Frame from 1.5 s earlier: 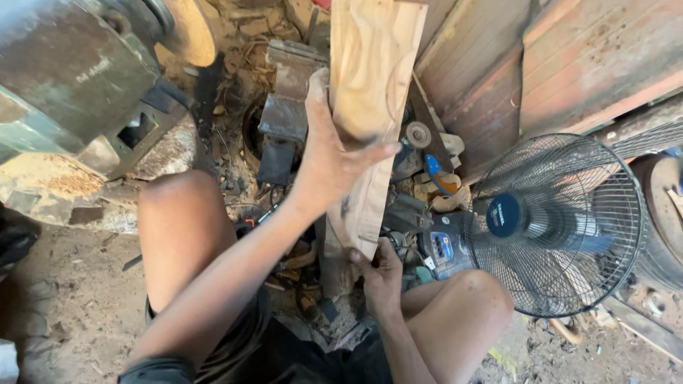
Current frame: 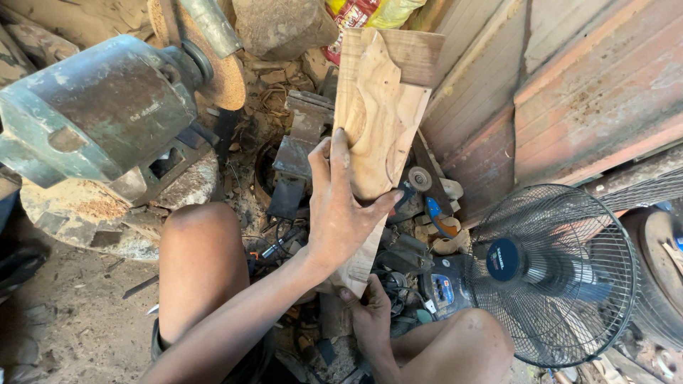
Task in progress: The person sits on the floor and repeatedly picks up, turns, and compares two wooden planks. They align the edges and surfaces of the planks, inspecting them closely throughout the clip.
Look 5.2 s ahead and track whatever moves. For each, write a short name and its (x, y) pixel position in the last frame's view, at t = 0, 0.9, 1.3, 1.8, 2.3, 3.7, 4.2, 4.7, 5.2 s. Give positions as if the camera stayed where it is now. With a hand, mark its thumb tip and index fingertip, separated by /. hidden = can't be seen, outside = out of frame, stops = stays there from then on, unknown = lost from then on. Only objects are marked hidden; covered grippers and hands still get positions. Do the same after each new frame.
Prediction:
stack of light wooden planks: (370, 160) (367, 157) (366, 156) (372, 162) (352, 174) (387, 259) (396, 254) (422, 257) (404, 242)
left hand: (396, 197)/(336, 129) (394, 197)/(334, 126) (391, 195)/(332, 128) (371, 181)/(370, 152) (355, 172)/(357, 160) (381, 259)/(386, 251) (365, 268)/(393, 250) (408, 267)/(410, 221) (373, 230)/(384, 227)
right hand: (343, 290)/(347, 276) (342, 291)/(347, 275) (342, 292)/(347, 275) (349, 295)/(353, 278) (366, 292)/(362, 266) (413, 223)/(422, 196) (411, 232)/(395, 221) (422, 235)/(407, 227) (424, 223)/(413, 214)

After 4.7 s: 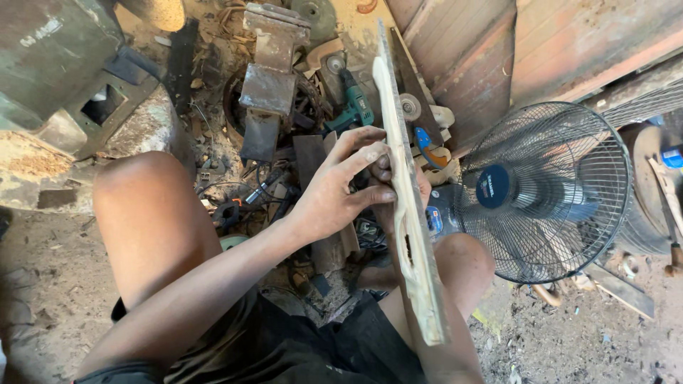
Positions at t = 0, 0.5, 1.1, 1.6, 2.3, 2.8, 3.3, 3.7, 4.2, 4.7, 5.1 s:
stack of light wooden planks: (407, 187) (387, 172) (398, 150) (396, 156) (389, 148) (387, 150) (394, 157) (404, 167) (420, 151) (403, 148) (397, 151)
left hand: (391, 199)/(391, 147) (352, 162)/(364, 158) (357, 194)/(363, 169) (349, 150)/(369, 161) (343, 149)/(377, 174) (342, 150)/(377, 172) (350, 162)/(379, 174) (366, 186)/(372, 175) (376, 207)/(384, 182) (365, 192)/(371, 168) (364, 190)/(370, 168)
right hand: (407, 163)/(390, 156) (409, 150)/(397, 141) (406, 159)/(414, 130) (405, 156)/(407, 134) (396, 155)/(399, 133) (396, 155)/(398, 134) (407, 156)/(408, 134) (420, 173)/(405, 152) (431, 167)/(411, 143) (423, 171)/(409, 150) (420, 170)/(403, 147)

